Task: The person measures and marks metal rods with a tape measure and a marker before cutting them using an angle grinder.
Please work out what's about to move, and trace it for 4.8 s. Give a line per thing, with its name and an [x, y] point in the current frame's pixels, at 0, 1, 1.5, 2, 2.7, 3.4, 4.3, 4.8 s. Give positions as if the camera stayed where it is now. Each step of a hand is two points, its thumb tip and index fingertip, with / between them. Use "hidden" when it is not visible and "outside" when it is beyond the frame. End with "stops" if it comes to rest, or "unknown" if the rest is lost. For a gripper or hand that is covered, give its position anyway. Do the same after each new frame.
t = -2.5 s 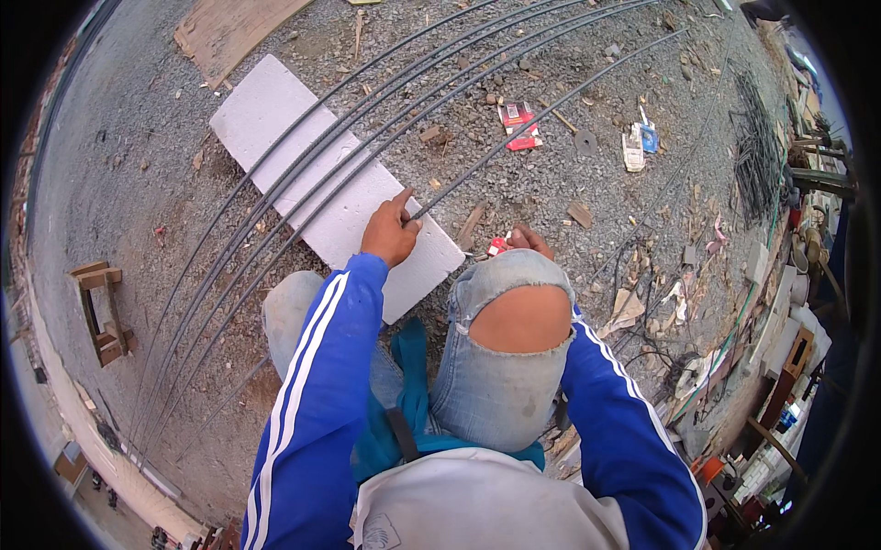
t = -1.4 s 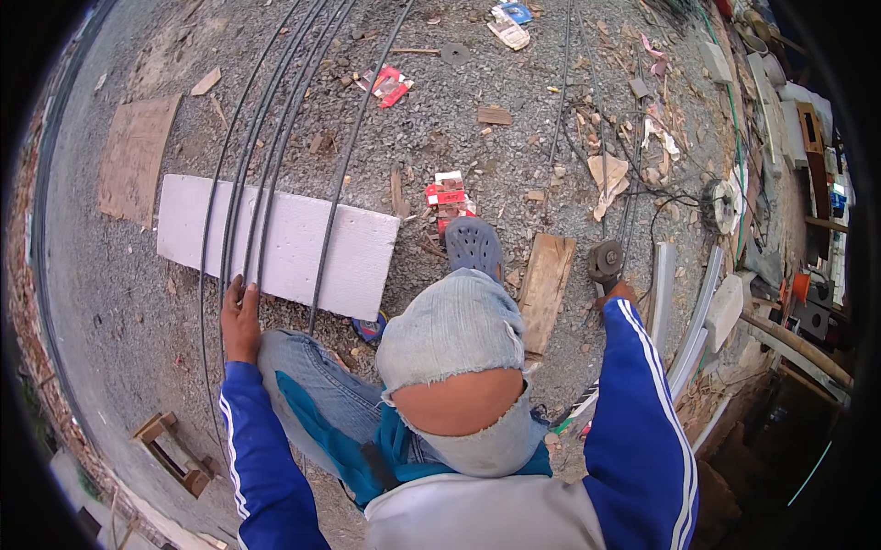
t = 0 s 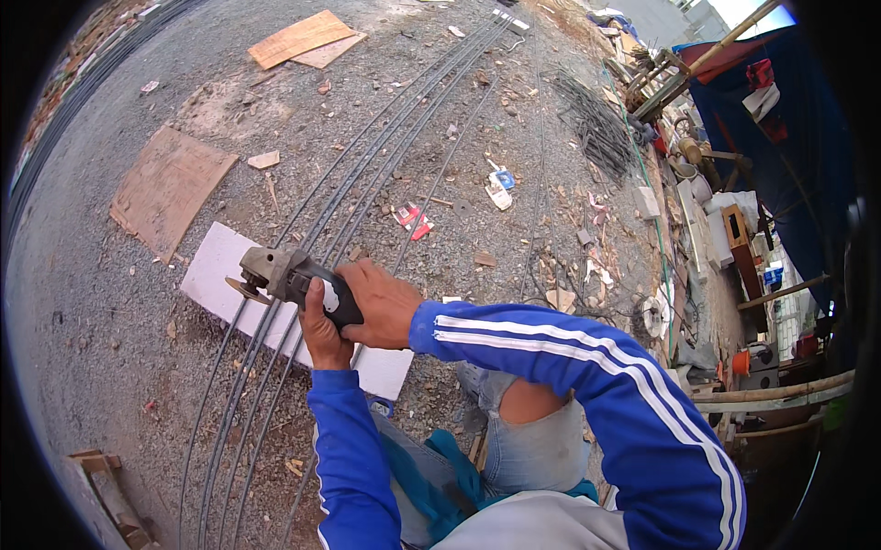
dark grey angle grinder: [300, 279] [361, 237] [364, 226] [350, 227] [327, 314] [314, 333] [353, 289] [423, 258]
left hand: [316, 282]/[329, 271] [390, 272]/[396, 275] [365, 264]/[388, 255] [377, 261]/[374, 274] [354, 330]/[368, 310] [346, 355]/[372, 339] [371, 322]/[405, 302] [320, 395]/[299, 396]
right hand: [357, 328]/[345, 279] [368, 225]/[365, 242] [372, 210]/[360, 227] [362, 205]/[343, 225] [324, 294]/[322, 308] [309, 307]/[320, 321] [350, 312]/[360, 300] [427, 282]/[429, 263]

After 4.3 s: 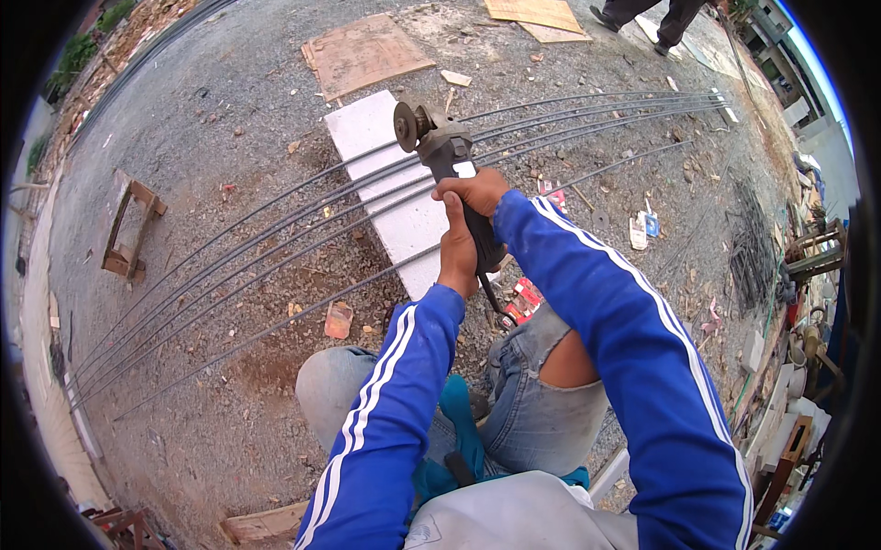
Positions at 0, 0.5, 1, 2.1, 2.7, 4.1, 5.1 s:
dark grey angle grinder: [453, 173] [531, 209] [523, 244] stops
shorter grey metal rod: [429, 252] [429, 252] [467, 232] [464, 231] stops
left hand: [447, 196]/[490, 219] [360, 248]/[343, 244] [381, 280]/[371, 280] [380, 279]/[368, 285] [382, 279]/[369, 285] [389, 272]/[374, 284] [389, 273]/[375, 285]
right hand: [437, 191]/[454, 198] [521, 229]/[534, 220] [514, 262]/[524, 256] [516, 264]/[527, 255] stops

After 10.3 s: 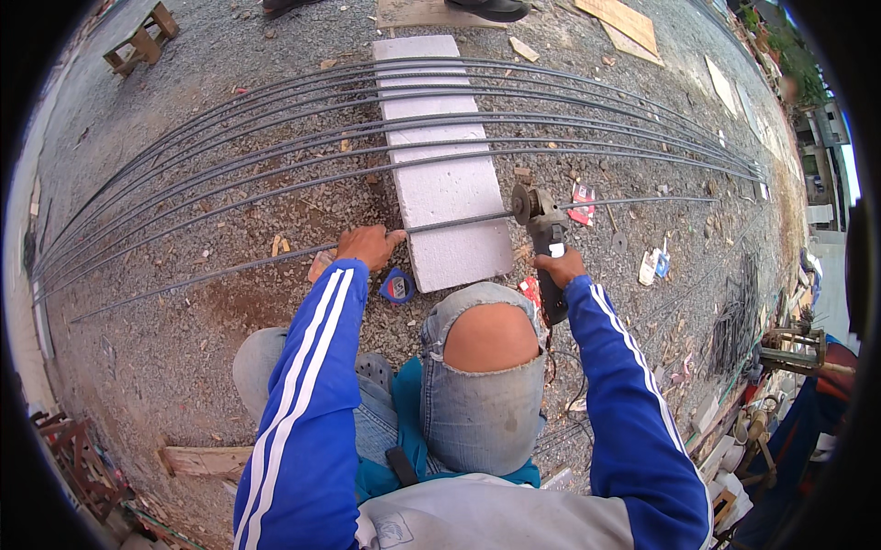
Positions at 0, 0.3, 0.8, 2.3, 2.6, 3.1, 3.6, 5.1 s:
dark grey angle grinder: [548, 243] [549, 245] [559, 254] [614, 327] [614, 329] [605, 330] [592, 315] [573, 309]
shorter grey metal rod: [493, 216] [493, 216] [498, 215] [597, 39] [636, 16] [504, 187] [496, 189] [527, 148]
left hand: [402, 232]/[379, 241] [402, 232]/[379, 241] [403, 232]/[381, 241] [439, 59]/[361, 90] [466, 23]/[396, 52] [363, 232]/[338, 205] [364, 234]/[346, 207] [381, 182]/[351, 190]
right hand: [537, 261]/[546, 254] [538, 261]/[547, 254] [546, 272]/[551, 270] [622, 331]/[603, 329] [619, 328]/[603, 325] [610, 328]/[596, 330] [593, 310]/[583, 314] [555, 312]/[564, 323]

